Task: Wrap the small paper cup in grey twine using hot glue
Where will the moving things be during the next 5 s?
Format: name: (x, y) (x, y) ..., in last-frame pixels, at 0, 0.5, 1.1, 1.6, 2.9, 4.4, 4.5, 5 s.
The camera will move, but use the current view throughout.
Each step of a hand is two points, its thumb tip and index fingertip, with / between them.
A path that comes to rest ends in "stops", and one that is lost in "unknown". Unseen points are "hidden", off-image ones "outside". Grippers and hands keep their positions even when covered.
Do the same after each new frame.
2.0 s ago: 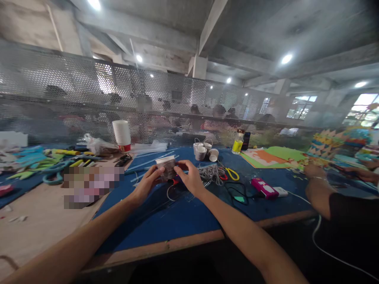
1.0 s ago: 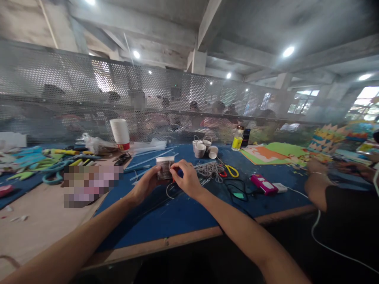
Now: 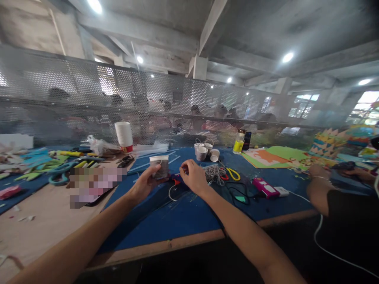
small paper cup wrapped in grey twine: (160, 167) (151, 161) (150, 163) (155, 168) stops
blue hot glue gun: (176, 178) (177, 176) (188, 152) (180, 159) (173, 171) stops
left hand: (160, 166)/(165, 166) (152, 160)/(156, 158) (148, 162)/(155, 159) (156, 170)/(162, 167) stops
right hand: (182, 168)/(181, 167) (180, 180)/(188, 184) (186, 162)/(188, 159) (177, 166)/(177, 165) (170, 177)/(176, 177) stops

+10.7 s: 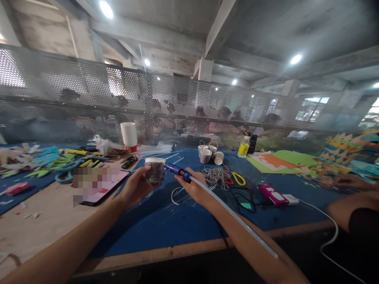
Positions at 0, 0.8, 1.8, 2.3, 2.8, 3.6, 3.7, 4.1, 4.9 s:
blue hot glue gun: (179, 172) (182, 171) (197, 163) (202, 167) (203, 168) (215, 166) (217, 166) (220, 168) (216, 170)
right hand: (177, 177)/(184, 180) (176, 177)/(181, 179) (193, 167)/(194, 172) (205, 173)/(206, 178) (205, 171)/(208, 177) (216, 168)/(218, 177) (219, 168)/(221, 176) (220, 168)/(221, 177) (220, 172)/(222, 179)

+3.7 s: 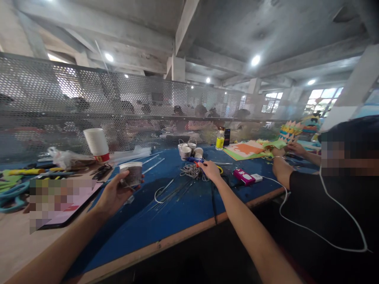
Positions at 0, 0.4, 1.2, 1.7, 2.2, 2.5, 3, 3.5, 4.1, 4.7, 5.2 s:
small paper cup wrapped in grey twine: (131, 174) (133, 174) (133, 175) (133, 174) (133, 175) (134, 175) (137, 176) (140, 177) stops
blue hot glue gun: (197, 161) (199, 162) (196, 165) (186, 167) (175, 178) (174, 179) (179, 181) (184, 182) stops
left hand: (131, 173)/(137, 168) (131, 174)/(137, 169) (133, 174)/(138, 170) (132, 174)/(138, 170) (132, 173)/(139, 170) (133, 173)/(140, 170) (138, 175)/(146, 171) (143, 177)/(149, 172) (144, 177)/(150, 170) (145, 178)/(147, 171) (145, 178)/(150, 171)
right hand: (199, 163)/(201, 170) (200, 162)/(201, 170) (200, 166)/(203, 173) (190, 168)/(192, 172) (176, 179)/(180, 179) (177, 179)/(181, 178) (154, 168)/(155, 167) (142, 185)/(149, 178) (151, 176)/(154, 175) (151, 179)/(152, 178) (155, 168)/(156, 170)

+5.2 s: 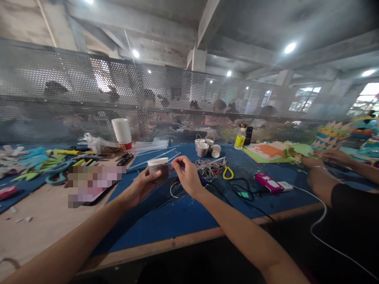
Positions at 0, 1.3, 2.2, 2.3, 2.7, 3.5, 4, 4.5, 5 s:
right hand: (173, 162)/(174, 164) (175, 161)/(176, 164) (174, 162)/(175, 165) (174, 162)/(175, 165) (174, 164)/(174, 166) (173, 163)/(174, 166) (171, 163)/(172, 166) (161, 171)/(167, 164) (163, 171)/(168, 161)

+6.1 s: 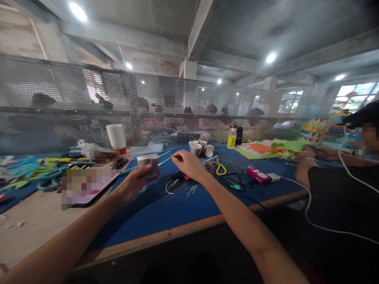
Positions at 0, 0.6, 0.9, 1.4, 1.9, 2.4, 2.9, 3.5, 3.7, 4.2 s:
blue hot glue gun: (184, 174) (185, 173) (183, 167) (190, 147) (176, 149) (167, 164) stops
left hand: (153, 165)/(156, 163) (149, 165)/(153, 162) (146, 163)/(149, 159) (149, 165)/(154, 162) stops
right hand: (174, 160)/(173, 161) (186, 176)/(196, 178) (187, 169)/(194, 171) (188, 152)/(190, 154) (175, 156)/(175, 156) (167, 171)/(171, 169) (167, 171)/(171, 170) stops

